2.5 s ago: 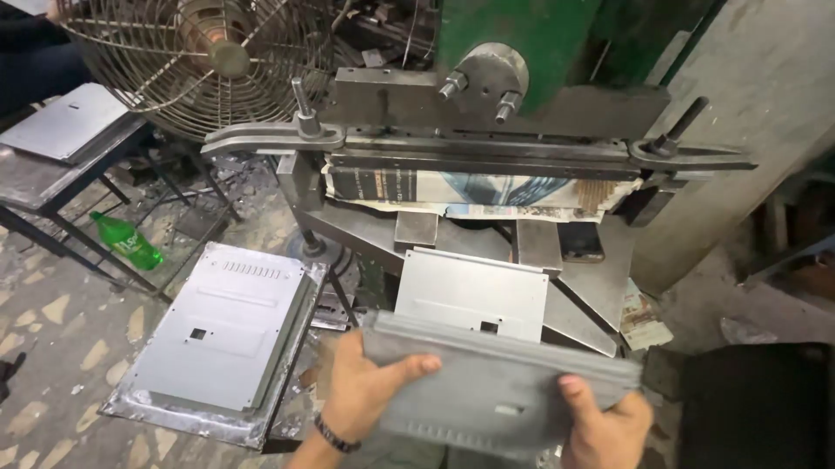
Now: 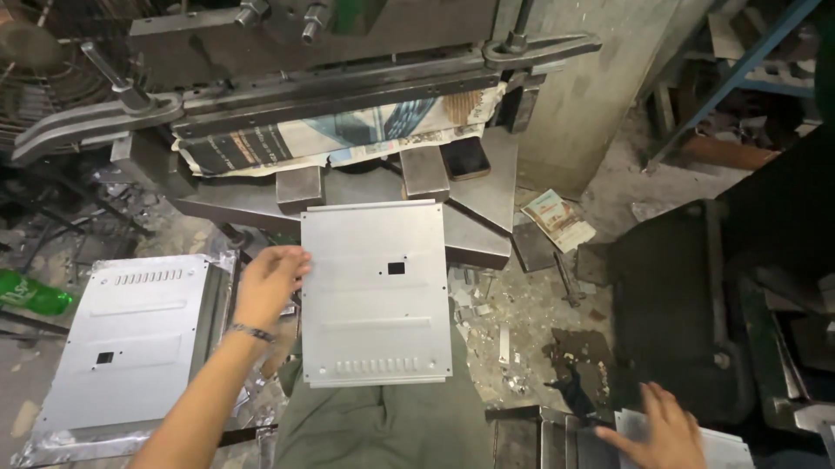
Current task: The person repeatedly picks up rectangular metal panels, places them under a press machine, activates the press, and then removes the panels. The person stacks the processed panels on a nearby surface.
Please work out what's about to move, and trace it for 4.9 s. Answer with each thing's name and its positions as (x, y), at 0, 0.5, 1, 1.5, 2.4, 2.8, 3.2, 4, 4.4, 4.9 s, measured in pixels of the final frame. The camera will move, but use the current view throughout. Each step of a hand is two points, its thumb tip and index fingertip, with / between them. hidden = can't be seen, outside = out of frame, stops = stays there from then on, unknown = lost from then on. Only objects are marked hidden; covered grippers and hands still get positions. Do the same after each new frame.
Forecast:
stack of grey metal panels: (678, 446) (620, 450) (651, 451) hidden hidden hidden hidden hidden hidden hidden
vented metal panel: (374, 293) (374, 293) (379, 292) (368, 303) (336, 296) stops
vented metal panel: (128, 341) (128, 341) (128, 341) (128, 341) (144, 361) (109, 312) (376, 209) (394, 170) (393, 173) (381, 160)
left hand: (292, 255)/(299, 253) (291, 272)/(287, 268) (325, 291)/(327, 294) (322, 298)/(329, 300) (121, 432)/(128, 438) (69, 396)/(92, 389) (268, 201)/(294, 197) (298, 158)/(321, 159) (303, 160)/(319, 159) (320, 207)/(327, 195)
right hand: (609, 451)/(643, 418) outside/(630, 452) unknown

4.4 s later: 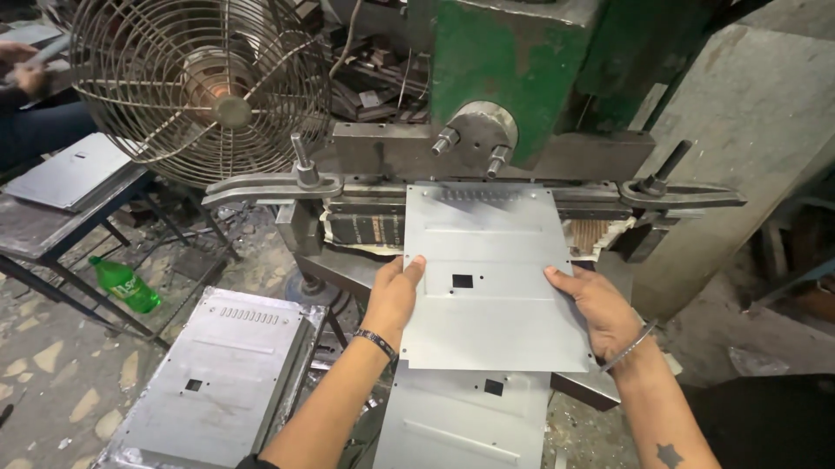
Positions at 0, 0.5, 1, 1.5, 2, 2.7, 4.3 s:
vented metal panel: (491, 278) (489, 270) (450, 357) (486, 267) (489, 270) (485, 269) (484, 390)
left hand: (420, 258)/(430, 257) (434, 312)/(437, 296) (406, 276)/(389, 230) (425, 220)/(427, 227) (424, 223)/(429, 232) (416, 248)/(414, 245) (256, 438)/(208, 436)
right hand: (549, 269)/(539, 274) (540, 263)/(554, 237) (479, 337)/(476, 333) (537, 236)/(522, 242) (536, 238)/(523, 244) (547, 252)/(540, 255) (536, 435)/(547, 421)

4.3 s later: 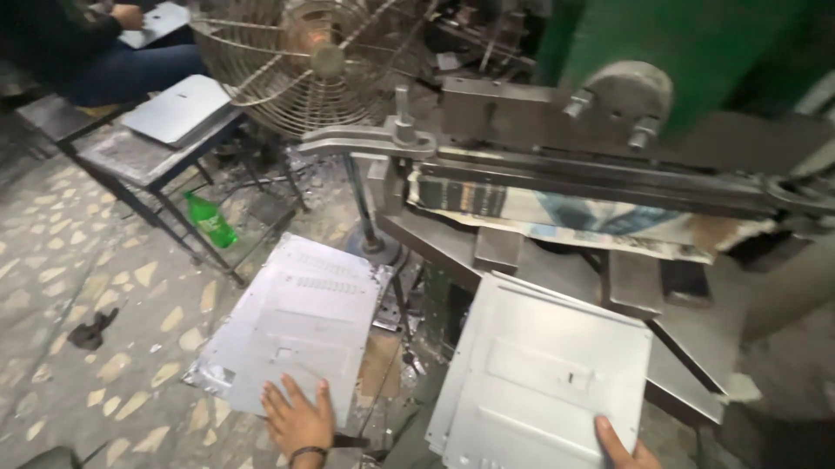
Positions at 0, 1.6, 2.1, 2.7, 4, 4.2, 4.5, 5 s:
vented metal panel: (548, 384) (570, 415) stops
vented metal panel: (300, 339) (453, 324) (618, 275) (621, 278) (600, 265) (601, 267) (598, 267) (590, 265)
left hand: (321, 386)/(279, 376) (331, 386)/(374, 376) (522, 254)/(515, 250) (526, 256)/(533, 249) (520, 213)/(517, 230) stops
right hand: (601, 441)/(613, 429) (567, 352)/(542, 331) (678, 261)/(660, 263) (676, 265)/(657, 261) (662, 236)/(646, 238) (662, 235)/(643, 240) (662, 237)/(646, 240) (665, 234)/(658, 239)

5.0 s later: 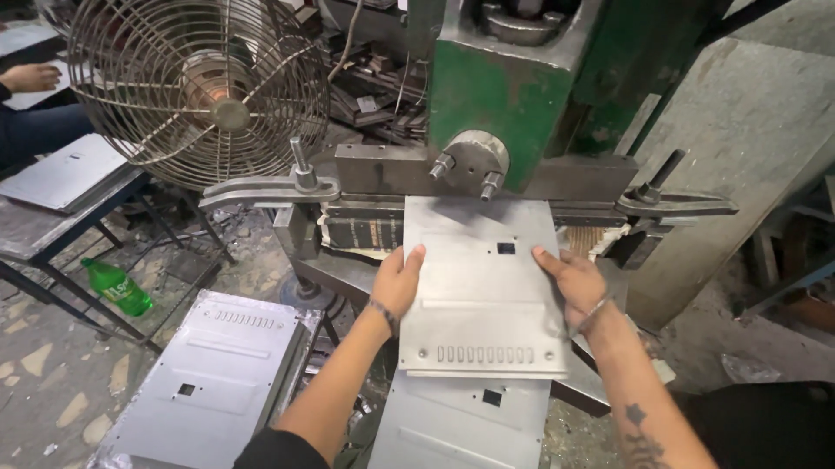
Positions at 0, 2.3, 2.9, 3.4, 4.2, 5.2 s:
vented metal panel: (481, 285) (455, 436) stops
vented metal panel: (209, 383) (320, 347) (484, 286) (483, 288) (454, 386) (482, 284)
right hand: (543, 250)/(541, 254) (418, 352)/(393, 342) (549, 278)/(538, 282) (547, 280)/(537, 282) (442, 367)/(437, 305) (536, 251)/(530, 257)

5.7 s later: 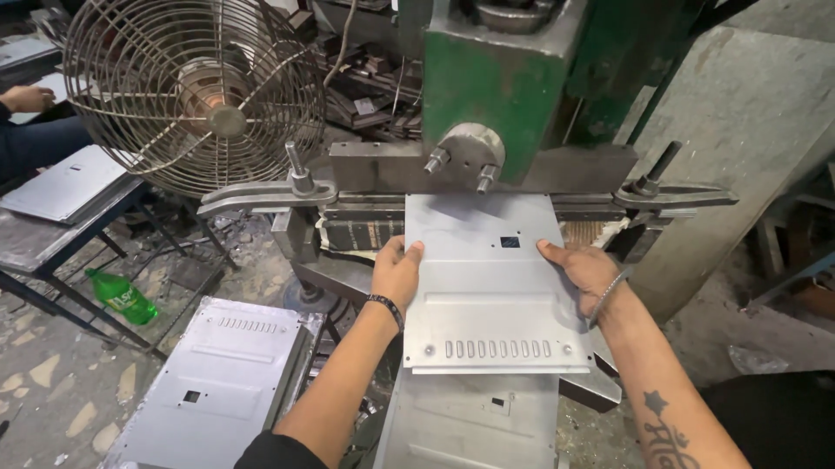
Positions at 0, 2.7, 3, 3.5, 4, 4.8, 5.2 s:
vented metal panel: (489, 283) (461, 436) stops
vented metal panel: (215, 388) (314, 342) (471, 305) (493, 279) (485, 283) (472, 305) (486, 279)
right hand: (541, 244)/(537, 252) (443, 358)/(425, 355) (535, 282)/(536, 271) (543, 257)/(538, 258) (544, 264)/(557, 252) (527, 265)/(517, 272) (539, 235)/(530, 243)

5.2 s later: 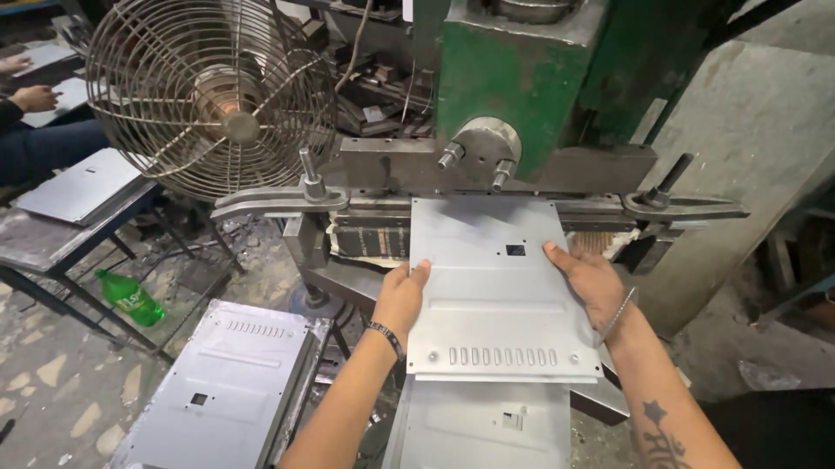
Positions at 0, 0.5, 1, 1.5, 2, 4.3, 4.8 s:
vented metal panel: (496, 288) (493, 288) (487, 282) (479, 418) (483, 406) (496, 391) (496, 391)
vented metal panel: (224, 391) (224, 391) (224, 391) (224, 391) (224, 391) (167, 407) (219, 403)
left hand: (424, 260)/(421, 260) (423, 261)/(427, 262) (418, 289)/(417, 281) (398, 404)/(391, 380) (428, 359)/(415, 372) (112, 442)/(116, 435) outside
right hand: (548, 245)/(539, 253) (545, 245)/(538, 257) (552, 257)/(554, 263) (573, 427)/(596, 417) (541, 402)/(547, 423) (557, 396)/(595, 396) unknown

